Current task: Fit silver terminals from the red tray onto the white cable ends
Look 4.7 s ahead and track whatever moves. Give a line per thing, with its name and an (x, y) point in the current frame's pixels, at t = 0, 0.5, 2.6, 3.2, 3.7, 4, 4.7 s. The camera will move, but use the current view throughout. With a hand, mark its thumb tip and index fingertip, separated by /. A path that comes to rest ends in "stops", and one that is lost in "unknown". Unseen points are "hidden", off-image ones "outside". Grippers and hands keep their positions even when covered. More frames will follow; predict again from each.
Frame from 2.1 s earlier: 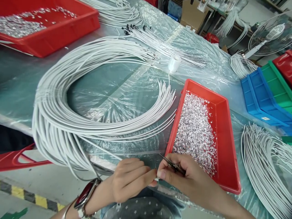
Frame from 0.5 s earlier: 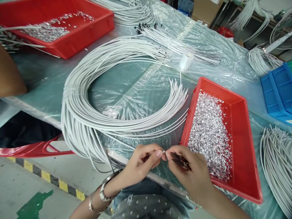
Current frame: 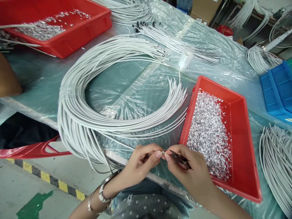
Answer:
black thread snips: (180, 159) (186, 160) (258, 162) (259, 164) (260, 165) (259, 166) (224, 154)
white cable: hidden hidden hidden (162, 135) (167, 130) (153, 146) (141, 146)
right hand: (168, 157)/(169, 162) (171, 154)/(170, 159) (241, 159)/(228, 158) unknown

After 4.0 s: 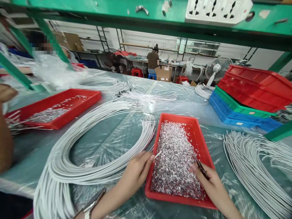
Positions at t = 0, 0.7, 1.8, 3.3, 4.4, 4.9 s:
black thread snips: (203, 170) (172, 167) (171, 172) (167, 173) (166, 175) (175, 173)
white cable: (116, 179) (105, 180) (111, 172) (111, 173) (113, 174) (111, 176)
left hand: (152, 158)/(150, 168) (155, 163)/(155, 172) (154, 164)/(157, 177) (157, 171)/(159, 176) (156, 175)/(158, 179) (158, 176)/(163, 177)
right hand: (192, 166)/(191, 176) (163, 167)/(163, 169) (163, 174)/(162, 170) (160, 176)/(159, 176) (159, 176)/(158, 176) (166, 177)/(164, 166)

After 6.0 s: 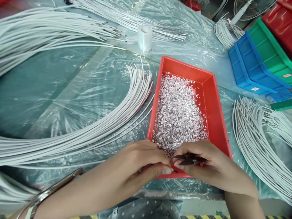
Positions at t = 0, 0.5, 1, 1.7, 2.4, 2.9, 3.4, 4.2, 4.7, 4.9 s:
black thread snips: (190, 160) (189, 161) (188, 161) (189, 163) (189, 168) (188, 163) (186, 168) (190, 161) stops
white cable: (78, 165) (81, 164) (82, 163) (84, 164) (85, 164) (88, 162) (90, 162) stops
left hand: (165, 165)/(172, 175) (169, 167)/(169, 181) (166, 167)/(174, 177) (168, 165)/(173, 177) (166, 163)/(169, 176) (163, 167)/(173, 174) (164, 164)/(169, 177) stops
right hand: (178, 166)/(175, 168) (174, 171)/(175, 171) (174, 170)/(175, 172) (176, 170)/(174, 172) (179, 175)/(181, 176) (175, 172)/(175, 173) (178, 174)/(180, 177) (173, 170)/(177, 170) (174, 171)/(178, 171) (174, 173)/(178, 172)

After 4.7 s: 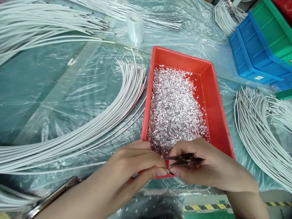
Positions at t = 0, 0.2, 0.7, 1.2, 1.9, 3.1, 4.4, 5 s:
black thread snips: (185, 160) (185, 160) (183, 163) (183, 165) (181, 164) (181, 163) (184, 162) (182, 164)
white cable: (75, 168) (76, 168) (80, 167) (82, 167) (86, 165) (89, 165) (91, 162) (88, 164)
left hand: (162, 170)/(165, 179) (163, 169)/(166, 179) (159, 167)/(167, 180) (158, 168)/(160, 184) (163, 171)/(161, 183) (160, 169)/(171, 178) (162, 172)/(168, 181) (162, 173)/(167, 181)
right hand: (170, 172)/(175, 172) (171, 174)/(175, 173) (171, 174)/(173, 175) (171, 177)/(173, 177) (172, 175)/(174, 177) (173, 174)/(176, 175) (170, 176)/(174, 175) (172, 175)/(174, 179)

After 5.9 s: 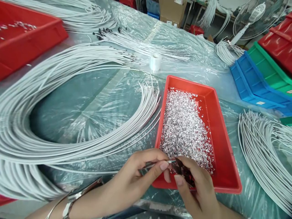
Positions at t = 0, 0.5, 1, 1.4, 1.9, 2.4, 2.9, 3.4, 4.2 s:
black thread snips: (183, 171) (181, 170) (181, 170) (181, 171) (182, 170) (182, 171) (186, 172) (197, 180) (190, 188)
white cable: (89, 172) (92, 171) (95, 169) (98, 168) (100, 167) (103, 165) (101, 166) (104, 167) (109, 167)
left hand: (169, 161)/(170, 178) (163, 165)/(167, 165) (165, 164)/(170, 170) (165, 165)/(172, 174) (165, 165)/(173, 173) (165, 169)/(172, 173) (163, 167)/(172, 165) (168, 177)/(182, 183) (165, 180)/(174, 189)
right hand: (176, 178)/(174, 163) (172, 177)/(170, 164) (172, 178)/(170, 164) (174, 176)/(170, 167) (179, 176)/(172, 169) (174, 177)/(168, 169) (180, 177)/(170, 168) (183, 183)/(176, 174) (182, 192)/(178, 191)

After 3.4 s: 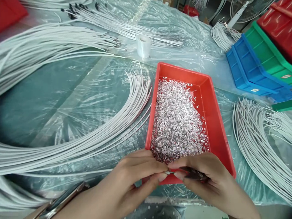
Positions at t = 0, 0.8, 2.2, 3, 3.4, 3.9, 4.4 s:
black thread snips: (192, 175) (185, 183) (181, 187) (182, 181) (181, 182) (182, 191) (180, 188)
white cable: (80, 173) (89, 171) (90, 170) (90, 169) (89, 170) (91, 171) (92, 170)
left hand: (160, 174)/(175, 180) (158, 177)/(167, 186) (156, 182)/(164, 199) (156, 182)/(167, 199) (157, 182)/(165, 197) (159, 182)/(165, 199) (159, 180)/(162, 197)
right hand: (177, 178)/(168, 171) (176, 188)/(171, 188) (173, 208)/(178, 201) (176, 200)/(175, 197) (176, 193)/(171, 191) (177, 202)/(179, 201) (173, 208)/(183, 198)

